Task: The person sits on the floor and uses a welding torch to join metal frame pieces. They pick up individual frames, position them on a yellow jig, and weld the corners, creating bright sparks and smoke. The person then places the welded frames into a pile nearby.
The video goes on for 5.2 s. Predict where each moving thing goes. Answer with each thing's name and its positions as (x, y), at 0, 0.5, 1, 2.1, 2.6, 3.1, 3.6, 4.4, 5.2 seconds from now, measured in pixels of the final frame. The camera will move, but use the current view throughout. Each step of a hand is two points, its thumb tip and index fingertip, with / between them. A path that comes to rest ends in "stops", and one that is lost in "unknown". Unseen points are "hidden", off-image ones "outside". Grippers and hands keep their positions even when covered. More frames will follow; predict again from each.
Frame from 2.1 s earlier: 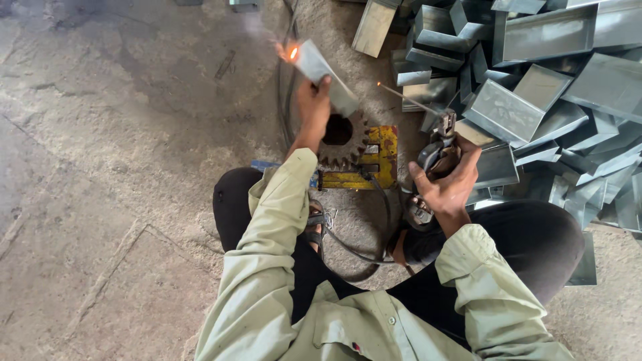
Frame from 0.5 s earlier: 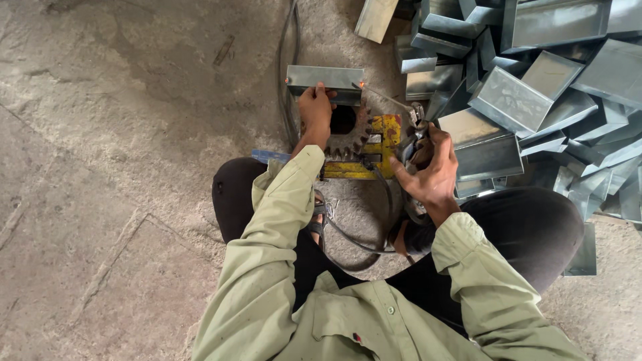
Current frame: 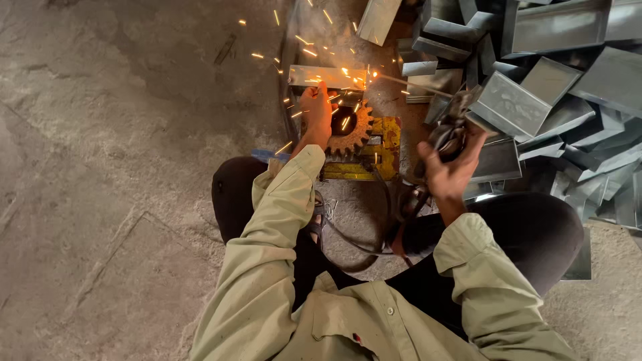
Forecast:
welding electrode holder with rod: (451, 125) (421, 138) (418, 135) (454, 127) (562, 150) (605, 145) (614, 139) (485, 133) (456, 146)
folded sheet metal box: (327, 80) (328, 82) (325, 79) (320, 102) (287, 32) outside outside outside hidden
folded sheet metal box: (510, 106) (510, 106) (510, 106) (510, 106) (510, 106) (510, 106) (519, 95) (335, 121) (352, 109)
left hand: (323, 82)/(329, 90) (323, 81)/(328, 90) (320, 79)/(323, 85) (316, 78)/(313, 81) outside (488, 127)/(517, 111) (493, 89)/(506, 80) (307, 114)/(310, 94) (343, 120)/(341, 86)
right hand: (425, 145)/(453, 129) (397, 158)/(434, 124) (395, 156)/(427, 124) (425, 143)/(467, 120) (540, 141)/(581, 144) (596, 141)/(617, 145) (603, 137)/(625, 139) (475, 134)/(499, 128) (432, 165)/(476, 132)

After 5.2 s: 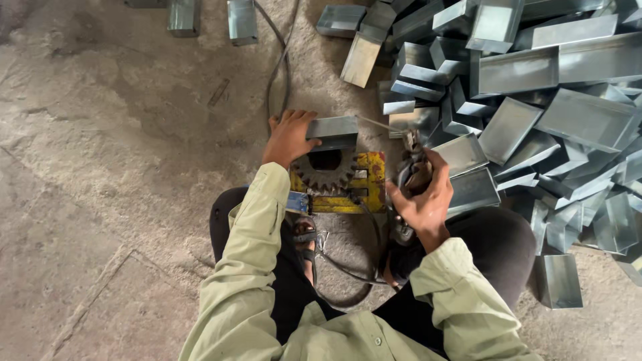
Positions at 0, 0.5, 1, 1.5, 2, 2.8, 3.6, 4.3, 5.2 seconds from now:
welding electrode holder with rod: (412, 163) (416, 172) (411, 169) (409, 168) (407, 168) (434, 162) (408, 167) (404, 168) (428, 163)
left hand: (317, 144)/(314, 114) (311, 138)/(313, 119) (312, 138)/(313, 117) (314, 123)/(310, 104) (295, 96)/(291, 84) (319, 125)/(321, 125) (316, 124)/(326, 120) (300, 86)/(298, 79) (329, 137)/(328, 116)
right hand: (392, 182)/(429, 151) (394, 192)/(427, 159) (392, 191)/(423, 157) (390, 186)/(421, 153) (388, 183)/(414, 154) (409, 178)/(449, 152) (387, 183)/(424, 156) (384, 185)/(411, 157) (403, 177)/(445, 154)

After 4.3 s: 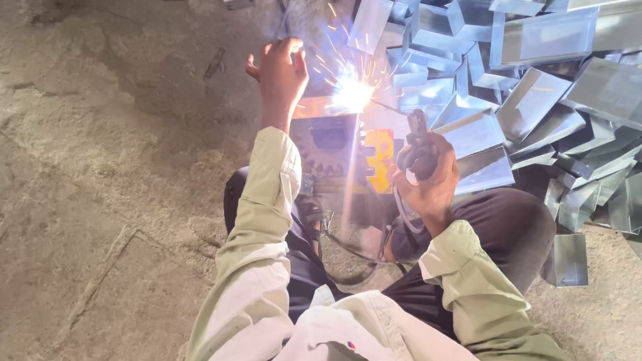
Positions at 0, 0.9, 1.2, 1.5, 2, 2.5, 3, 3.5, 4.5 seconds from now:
welding electrode holder with rod: (418, 148) (447, 144) (447, 146) (448, 145) (434, 149) (431, 152) (430, 151) (450, 141) (428, 142)
folded sheet metal box: (321, 112) (332, 105) (328, 103) (331, 117) (332, 107) (329, 111) (328, 110) (326, 100) (330, 109)
left hand: (301, 54)/(299, 46) (334, 112)/(333, 89) (340, 123)/(342, 113) (325, 106)/(326, 93) (336, 114)/(335, 102) (335, 133)/(334, 117) (337, 136)/(335, 121) (330, 106)/(325, 113) (321, 95)/(330, 91)
right hand: (396, 167)/(427, 136) (417, 159)/(466, 133) (419, 162)/(466, 134) (420, 161)/(466, 136) (410, 168)/(452, 137) (411, 175)/(448, 138) (406, 172)/(439, 141) (420, 159)/(467, 130) (404, 161)/(444, 128)

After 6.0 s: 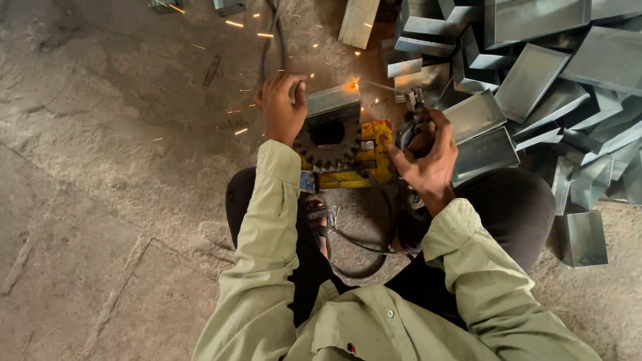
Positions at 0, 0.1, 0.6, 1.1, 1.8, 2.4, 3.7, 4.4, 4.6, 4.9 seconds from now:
welding electrode holder with rod: (417, 123) (414, 122) (414, 123) (418, 124) (438, 112) (523, 135) (506, 114) (441, 116) (421, 125) (417, 128)
folded sheet metal box: (326, 106) (326, 106) (326, 106) (326, 106) (324, 119) outside hidden hidden hidden hidden
folded sheet metal box: (472, 115) (472, 115) (472, 115) (472, 115) (472, 115) (472, 115) (368, 92) (327, 115) (326, 111) (323, 110)
left hand: (302, 85)/(304, 82) (303, 86)/(304, 82) (302, 88)/(304, 83) (308, 88)/(306, 80) (317, 122)/(320, 106) (336, 59)/(330, 35) (341, 109)/(344, 92) (322, 123)/(323, 96) (321, 120)/(322, 94) (317, 93)/(309, 69)
right hand: (393, 146)/(429, 110) (393, 144)/(430, 109) (391, 145)/(426, 108) (400, 143)/(427, 113) (415, 130)/(460, 101) (532, 124)/(547, 123) (515, 108)/(529, 99) (419, 135)/(458, 106) (403, 147)/(437, 112) (397, 149)/(428, 112)

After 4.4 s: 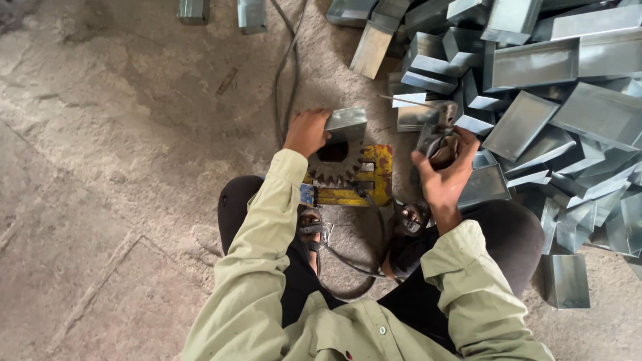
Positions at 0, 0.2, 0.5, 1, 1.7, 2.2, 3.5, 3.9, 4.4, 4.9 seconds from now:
welding electrode holder with rod: (439, 138) (420, 144) (416, 147) (416, 146) (416, 144) (431, 141) (411, 153) (409, 151) stops
folded sheet metal box: (334, 127) (333, 123) (331, 122) (331, 122) (331, 122) (331, 122) (327, 110) stops
left hand: (328, 136)/(331, 111) (327, 134)/(330, 110) (326, 108)/(321, 86) (310, 90)/(308, 73) (307, 89)/(306, 71) (284, 67)/(273, 53) (322, 107)/(325, 111) stops
right hand: (418, 155)/(456, 131) (402, 163)/(436, 134) (396, 165)/(427, 134) (396, 164)/(429, 132) (400, 160)/(416, 143) (406, 157)/(442, 131) (394, 172)/(429, 140) (391, 169)/(424, 138) (389, 166)/(422, 134) (389, 167)/(415, 135)

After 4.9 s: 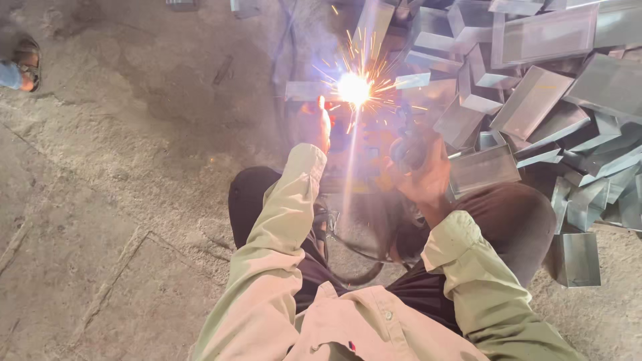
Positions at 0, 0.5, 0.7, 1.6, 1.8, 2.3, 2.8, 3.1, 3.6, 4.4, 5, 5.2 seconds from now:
welding electrode holder with rod: (407, 142) (421, 137) (424, 136) (425, 139) (426, 141) (414, 134) (411, 134) (411, 133) (411, 134) (429, 135) (413, 140) (408, 138)
folded sheet metal box: (323, 98) (324, 99) (326, 99) (328, 111) (328, 110) (332, 112) (332, 112) (332, 112) (332, 112) (330, 108) (325, 96) (323, 95)
left hand: (322, 98)/(326, 104) (323, 97)/(326, 101) (323, 95)/(325, 99) (330, 108)/(340, 93) (332, 106)/(341, 91) (320, 79)/(323, 64) (280, 70)/(283, 62) (280, 72)/(286, 64) (279, 71)/(283, 60) (339, 114)/(332, 92) (321, 90)/(322, 93) (319, 92)/(320, 92)
right hand: (390, 159)/(418, 125) (396, 154)/(432, 123) (402, 154)/(441, 123) (403, 159)/(441, 127) (399, 159)/(439, 128) (388, 156)/(429, 123) (387, 155)/(428, 122) (388, 155)/(425, 123) (393, 153)/(425, 125) (399, 154)/(446, 124) (395, 159)/(431, 127) (391, 158)/(426, 124)

